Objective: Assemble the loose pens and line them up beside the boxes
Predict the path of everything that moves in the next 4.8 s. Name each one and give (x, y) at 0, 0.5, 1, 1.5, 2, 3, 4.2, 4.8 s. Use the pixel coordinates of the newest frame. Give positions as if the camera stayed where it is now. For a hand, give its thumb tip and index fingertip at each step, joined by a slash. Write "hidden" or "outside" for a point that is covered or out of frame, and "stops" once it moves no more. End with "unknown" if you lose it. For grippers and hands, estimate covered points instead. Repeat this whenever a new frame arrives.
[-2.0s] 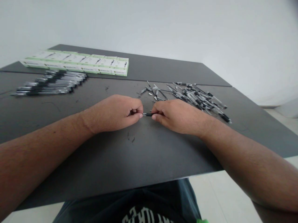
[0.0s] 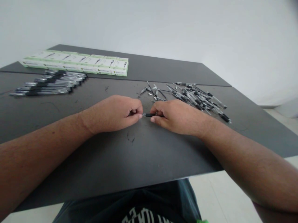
clear pen with black grip: (150, 115) (149, 115) (149, 115) (150, 115) (149, 115) (149, 116) (162, 86) (162, 84)
left hand: (138, 115)/(137, 117) (138, 116)/(137, 117) (138, 115)/(137, 117) (138, 116)/(137, 117) (138, 116)/(137, 117) (138, 116)/(137, 118) (135, 100)/(137, 100) (148, 94)/(146, 95)
right hand: (152, 118)/(151, 116) (152, 116)/(154, 119) (152, 117)/(152, 118) (152, 119)/(151, 117) (152, 117)/(154, 119) (152, 118)/(153, 119) (164, 89)/(163, 92) (164, 88)/(162, 90)

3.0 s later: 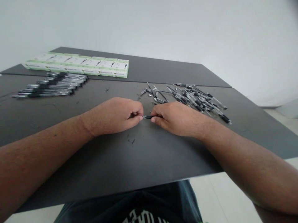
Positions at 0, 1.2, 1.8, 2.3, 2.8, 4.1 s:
clear pen with black grip: (149, 117) (162, 88) (162, 86) (160, 88) (154, 100) (152, 106)
small silver pen tip: hidden hidden hidden (142, 100) (134, 109) (140, 103)
left hand: (139, 117)/(138, 119) (136, 101)/(137, 101) (148, 95)/(147, 96) (138, 103)/(138, 102) (129, 111)/(131, 109) (143, 105)/(138, 102)
right hand: (152, 119)/(153, 120) (164, 91)/(163, 93) (164, 90)/(162, 91) (163, 92)/(161, 94) (156, 104)/(155, 104) (154, 109)/(154, 108)

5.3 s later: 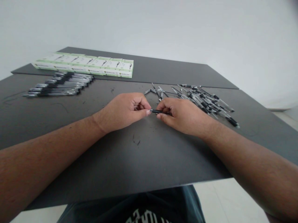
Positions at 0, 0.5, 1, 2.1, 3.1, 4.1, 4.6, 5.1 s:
right hand: (159, 115)/(157, 113) (159, 115)/(158, 113) (158, 113)/(156, 113) (158, 115)/(158, 114) (158, 115)/(158, 117) (157, 116)/(157, 116) (157, 117)/(158, 117) (158, 117)/(159, 119)

